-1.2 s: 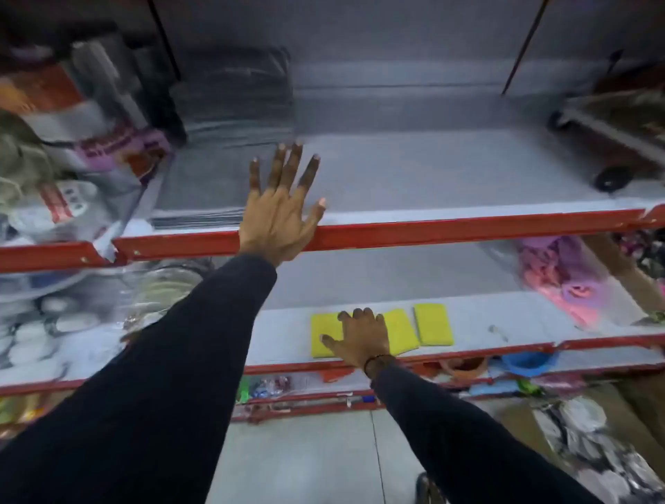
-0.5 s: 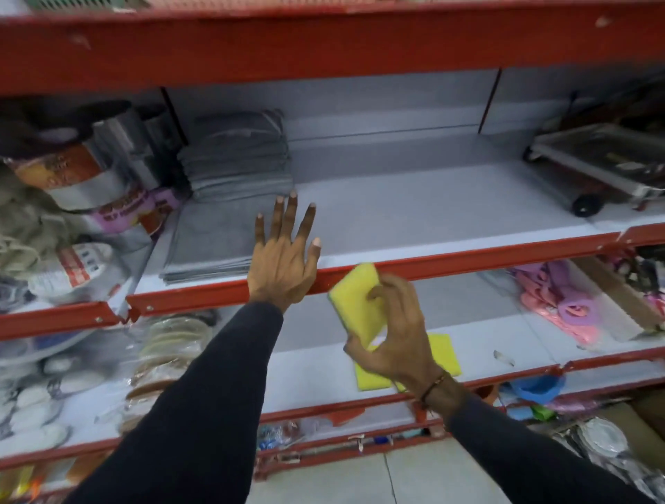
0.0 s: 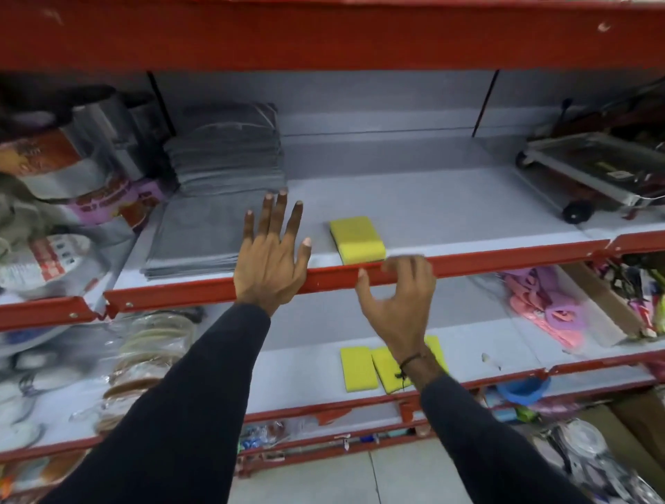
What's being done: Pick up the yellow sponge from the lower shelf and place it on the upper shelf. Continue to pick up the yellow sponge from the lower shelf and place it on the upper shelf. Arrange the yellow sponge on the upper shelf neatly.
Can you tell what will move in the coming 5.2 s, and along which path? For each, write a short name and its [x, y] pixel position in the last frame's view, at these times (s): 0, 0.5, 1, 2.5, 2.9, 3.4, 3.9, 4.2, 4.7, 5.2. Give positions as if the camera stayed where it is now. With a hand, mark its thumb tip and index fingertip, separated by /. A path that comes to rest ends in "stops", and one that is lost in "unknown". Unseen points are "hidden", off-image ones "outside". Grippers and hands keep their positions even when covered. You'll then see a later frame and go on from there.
yellow sponge: [359, 368] [326, 365] [408, 227] [399, 238] [399, 238] [399, 238] [399, 238] [399, 238] [409, 238] [400, 243]
yellow sponge: [391, 370] [391, 370] [391, 370] [440, 231] [450, 234] stops
yellow sponge: [434, 353] [434, 353] [434, 353] [434, 353] [428, 357] [481, 320] [498, 232] [500, 233] stops
left hand: [305, 235]/[292, 197] [304, 239]/[294, 201] [306, 239]/[294, 201] [306, 241]/[293, 204] [304, 244]/[293, 206] [307, 243]/[298, 204] [325, 247]/[308, 223] [382, 287]/[354, 240] [376, 293]/[357, 245] [383, 288]/[361, 242]
right hand: [365, 271]/[384, 269] [326, 385]/[330, 361] [395, 237]/[411, 228] [432, 233]/[449, 229] [420, 348]/[440, 338] [473, 346]/[491, 323] [484, 229]/[502, 235] [460, 222]/[458, 201] [413, 262]/[403, 241] [406, 263]/[390, 249]

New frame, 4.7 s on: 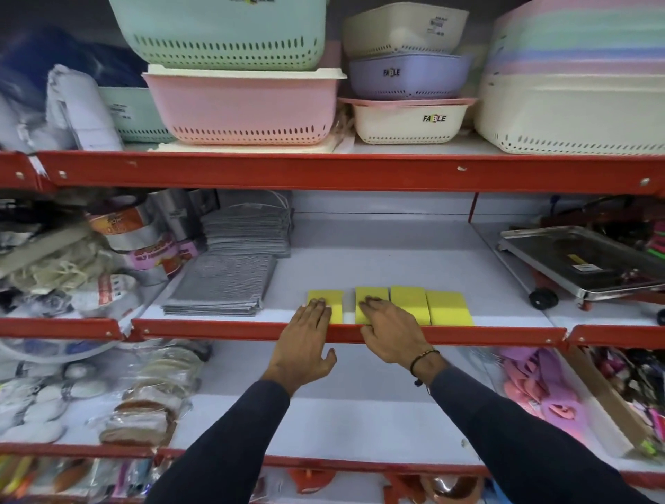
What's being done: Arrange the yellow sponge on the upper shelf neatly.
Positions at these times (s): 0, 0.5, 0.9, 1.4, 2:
yellow sponge: [410, 304] [410, 304] [407, 305] [397, 307] [397, 309]
right hand: [366, 324]/[365, 305] [358, 324]/[351, 311] [386, 309]/[401, 284] [385, 331]/[396, 307] [397, 322]/[422, 292]

